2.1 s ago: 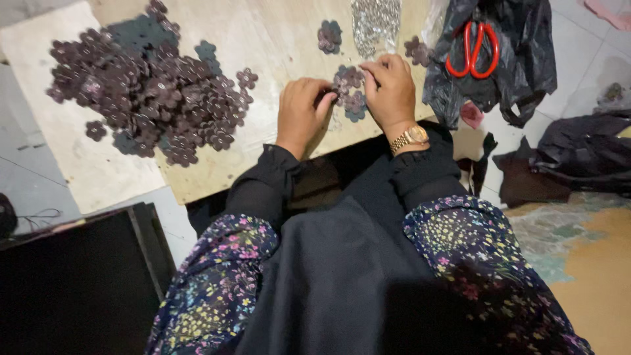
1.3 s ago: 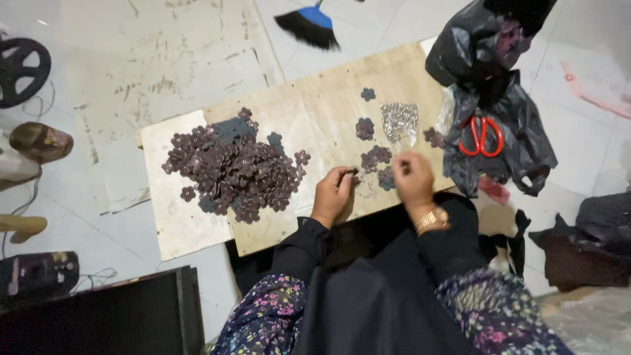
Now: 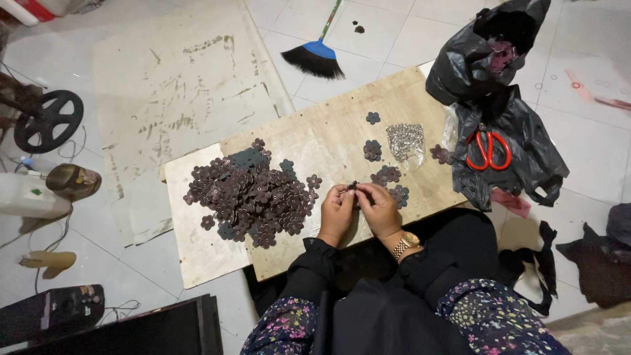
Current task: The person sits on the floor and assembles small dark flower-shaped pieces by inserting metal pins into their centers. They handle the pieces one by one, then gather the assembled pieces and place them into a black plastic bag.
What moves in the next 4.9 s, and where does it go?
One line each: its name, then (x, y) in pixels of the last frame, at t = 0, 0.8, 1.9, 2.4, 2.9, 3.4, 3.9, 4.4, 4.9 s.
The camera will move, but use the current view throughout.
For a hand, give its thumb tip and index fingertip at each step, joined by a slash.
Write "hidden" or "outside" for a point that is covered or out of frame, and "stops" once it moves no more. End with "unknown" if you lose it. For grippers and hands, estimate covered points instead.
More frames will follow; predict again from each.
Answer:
dark brown flower piece: (353, 186) (353, 187) (353, 192) (355, 192) (360, 195) (309, 197) stops
dark brown flower piece: hidden hidden hidden hidden (379, 185) (379, 185) (379, 185) (375, 181) (368, 194)
left hand: (353, 191)/(353, 187) (350, 190)/(355, 187) (351, 195)/(352, 190) (349, 196)/(351, 191) (355, 198)/(357, 192) (307, 199)/(299, 190) (345, 204)/(344, 199) (379, 187)/(373, 179) (362, 199)/(363, 191)
right hand: (359, 193)/(360, 186) (357, 194)/(357, 191) (361, 195)/(358, 190) (386, 189)/(381, 182) (412, 162)/(409, 154) (407, 160)/(407, 157) (413, 157)/(412, 153) (413, 158)/(414, 155) (410, 162)/(411, 155)

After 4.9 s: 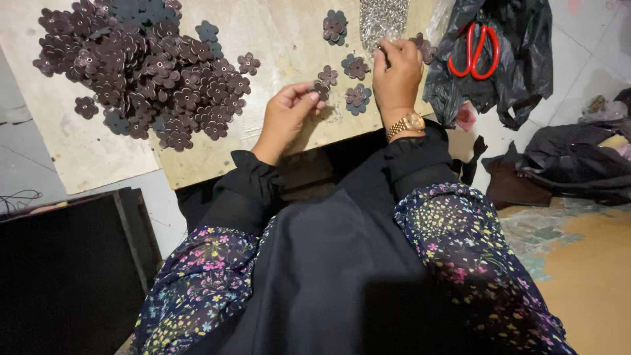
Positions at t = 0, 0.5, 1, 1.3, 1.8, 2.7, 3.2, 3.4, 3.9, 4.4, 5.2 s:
dark brown flower piece: (320, 90) (325, 89) (321, 87) (322, 89) (322, 88) (295, 97) hidden hidden hidden hidden hidden
dark brown flower piece: (327, 75) (327, 75) (327, 75) (327, 75) (327, 75) (327, 75) (327, 75) (328, 75) (326, 75) (332, 83) (266, 93)
left hand: (313, 96)/(315, 85) (320, 93)/(323, 86) (317, 94)/(323, 91) (317, 95)/(323, 91) (318, 95)/(323, 89) (294, 100)/(290, 97) (290, 95)/(284, 81) (329, 88)/(320, 72) (327, 84)/(328, 79) (331, 92)/(336, 88) (263, 95)/(260, 94)
right hand: (379, 54)/(382, 44) (384, 53)/(387, 49) (327, 93)/(327, 87) (330, 94)/(332, 90) (329, 95)/(332, 90) (391, 60)/(395, 49) (393, 57)/(396, 54) (390, 60)/(394, 57) (361, 82)/(360, 76) (338, 90)/(340, 84) (382, 59)/(383, 50)

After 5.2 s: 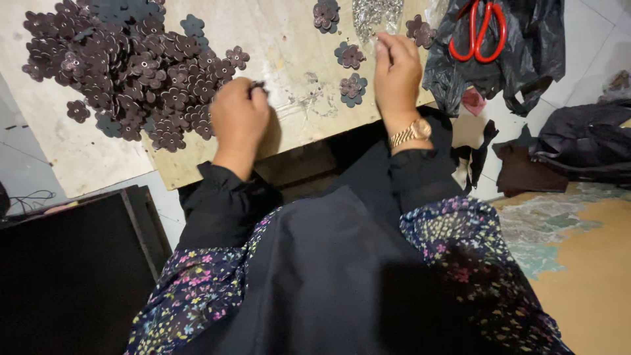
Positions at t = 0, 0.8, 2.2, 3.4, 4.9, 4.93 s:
dark brown flower piece: (351, 56) (355, 54) (334, 76) hidden hidden hidden
dark brown flower piece: hidden hidden (347, 51) (347, 51) (318, 66) (318, 66)
left hand: (257, 90)/(254, 89) (358, 60)/(351, 51) (335, 88)/(341, 83) (270, 83)/(262, 65) (315, 76)/(321, 71) (315, 76)/(321, 71)
right hand: (380, 45)/(380, 36) (390, 38)/(391, 36) (338, 82)/(342, 82) (378, 39)/(378, 31) (329, 74)/(328, 68) (328, 74)/(328, 69)

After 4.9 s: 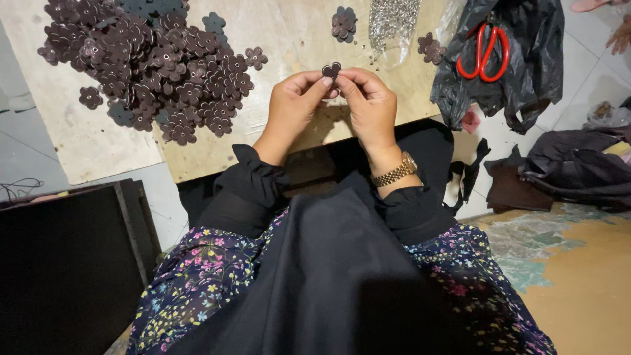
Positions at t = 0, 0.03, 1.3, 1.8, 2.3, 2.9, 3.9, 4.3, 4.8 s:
dark brown flower piece: (331, 72) (331, 72) (331, 90) (325, 91) (270, 89) hidden hidden hidden hidden
dark brown flower piece: (362, 96) (362, 96) (362, 96) (362, 96) (362, 96) (362, 96) (312, 83) (314, 87) (317, 84)
left hand: (328, 81)/(333, 77) (327, 82)/(332, 77) (321, 100)/(326, 92) (320, 98)/(323, 93) (267, 91)/(264, 90) (331, 103)/(327, 94) (304, 86)/(309, 84) (312, 92)/(317, 89) (311, 91)/(319, 88)
right hand: (341, 81)/(341, 75) (341, 81)/(341, 76) (332, 95)/(331, 88) (328, 97)/(328, 89) (381, 61)/(377, 52) (384, 52)/(388, 50) (358, 88)/(353, 82) (325, 92)/(318, 83) (325, 92)/(333, 78)

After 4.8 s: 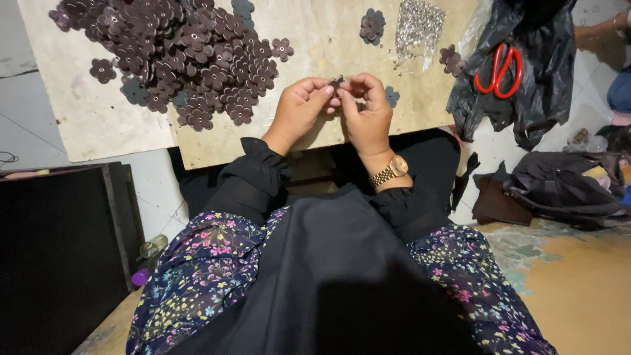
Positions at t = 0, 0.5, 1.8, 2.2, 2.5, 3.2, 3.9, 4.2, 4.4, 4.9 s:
dark brown flower piece: (335, 83) (337, 83) (331, 93) (270, 79) hidden hidden hidden hidden hidden hidden
dark brown flower piece: hidden hidden hidden (375, 107) (375, 107) (351, 97) (344, 90) stops
left hand: (328, 89)/(335, 87) (330, 91)/(336, 89) (330, 96)/(330, 93) (270, 82)/(267, 78) (287, 84)/(282, 61) (346, 102)/(350, 95) (336, 95)/(340, 83) (339, 95)/(344, 88) (341, 95)/(345, 88) (335, 91)/(338, 87)
right hand: (343, 92)/(353, 78) (344, 95)/(350, 84) (390, 75)/(390, 67) (409, 63)/(415, 55) (410, 59)/(414, 58) (419, 62)/(422, 59) (350, 99)/(353, 94) (347, 96)/(349, 95) (349, 92)/(353, 91) (348, 95)/(351, 89)

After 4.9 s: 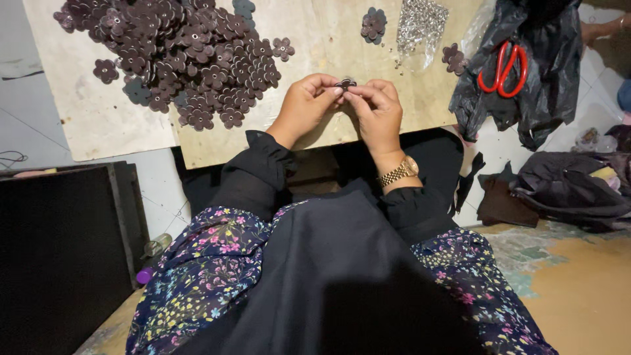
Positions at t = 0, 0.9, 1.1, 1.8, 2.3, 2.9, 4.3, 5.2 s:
dark brown flower piece: (346, 85) (343, 89) (344, 90) (274, 79) stops
dark brown flower piece: hidden hidden (370, 25) (370, 25) (370, 25) (364, 31) (344, 84) (346, 91)
dark blue-gray flower piece: hidden hidden hidden hidden hidden (368, 29) (348, 59) (348, 59)
left hand: (337, 90)/(340, 86) (337, 95)/(342, 91) (334, 97)/(339, 93) (273, 83)/(271, 76) (369, 94)/(368, 80) (358, 40)/(350, 31) (334, 91)/(339, 88) (335, 97)/(340, 94)
right hand: (350, 94)/(353, 89) (347, 96)/(350, 94) (345, 96)/(353, 89) (412, 59)/(415, 49) (402, 56)/(407, 52) (419, 56)/(425, 55) (346, 95)/(349, 92) (349, 98)/(355, 90)

